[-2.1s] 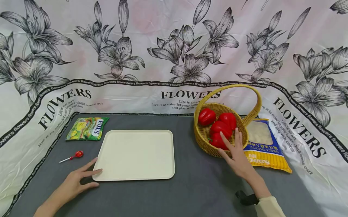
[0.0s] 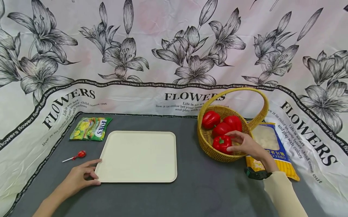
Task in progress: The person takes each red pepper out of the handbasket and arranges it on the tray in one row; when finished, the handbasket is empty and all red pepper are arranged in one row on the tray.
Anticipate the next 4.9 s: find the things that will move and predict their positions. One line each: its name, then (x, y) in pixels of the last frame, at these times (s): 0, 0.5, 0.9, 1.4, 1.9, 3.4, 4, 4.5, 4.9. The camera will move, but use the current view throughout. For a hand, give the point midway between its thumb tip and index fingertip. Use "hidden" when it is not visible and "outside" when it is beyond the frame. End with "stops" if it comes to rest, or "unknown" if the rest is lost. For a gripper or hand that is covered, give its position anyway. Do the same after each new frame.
red bell pepper: (222, 144) (220, 144) (217, 141) (219, 140) (222, 137) (182, 139) (160, 137) (142, 133) (127, 132)
right hand: (228, 141) (226, 142) (222, 138) (224, 136) (227, 132) (188, 133) (166, 131) (148, 128) (133, 126)

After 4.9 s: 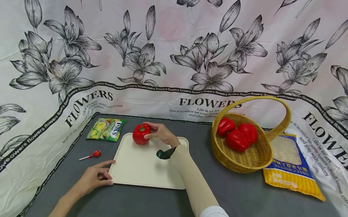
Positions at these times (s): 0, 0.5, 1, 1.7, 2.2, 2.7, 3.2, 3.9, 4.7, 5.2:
red bell pepper: (141, 134) (131, 132) (129, 132) stops
right hand: (148, 129) (135, 128) (133, 128) (132, 128) (131, 129) (142, 128) (172, 137) (237, 135) (235, 133) (238, 137)

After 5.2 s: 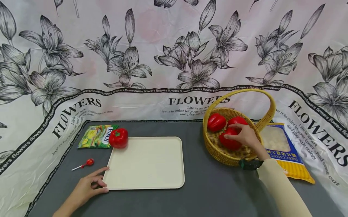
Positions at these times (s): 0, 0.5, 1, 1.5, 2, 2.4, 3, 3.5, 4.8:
red bell pepper: (230, 139) (220, 135) (222, 138) (223, 138) (221, 137) (204, 138) (167, 139) (159, 137) (135, 137)
right hand: (228, 131) (226, 131) (226, 134) (227, 133) (224, 132) (207, 133) (172, 134) (164, 132) (141, 133)

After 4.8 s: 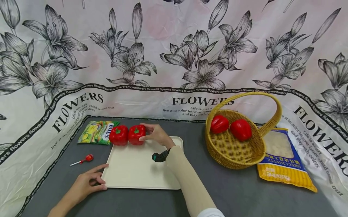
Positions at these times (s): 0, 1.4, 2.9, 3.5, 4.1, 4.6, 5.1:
red bell pepper: (241, 130) (241, 130) (240, 132) (240, 133) (243, 137) (242, 142) (240, 140)
right hand: (143, 131) (189, 132) (243, 124) (243, 127) (244, 133) (246, 138) (244, 137)

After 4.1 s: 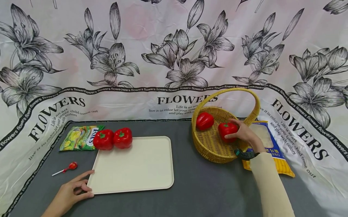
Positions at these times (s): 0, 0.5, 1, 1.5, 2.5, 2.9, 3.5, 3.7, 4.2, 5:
red bell pepper: (228, 131) (227, 136) (224, 135) (223, 134) (214, 129) (200, 131) (177, 131) (171, 132) (160, 136) (146, 136)
right hand: (228, 127) (230, 132) (229, 131) (226, 130) (218, 125) (206, 126) (182, 127) (177, 127) (165, 132) (151, 132)

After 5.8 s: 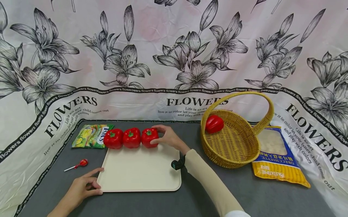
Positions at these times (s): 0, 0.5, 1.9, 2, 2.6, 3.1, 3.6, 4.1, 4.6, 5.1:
red bell pepper: (214, 124) (214, 124) (214, 124) (214, 124) (214, 124) (215, 125) (213, 126) (213, 130) (214, 133) (220, 134)
right hand: (154, 134) (154, 134) (229, 124) (231, 120) (227, 122) (223, 120) (220, 121) (216, 124) (216, 127) (224, 129)

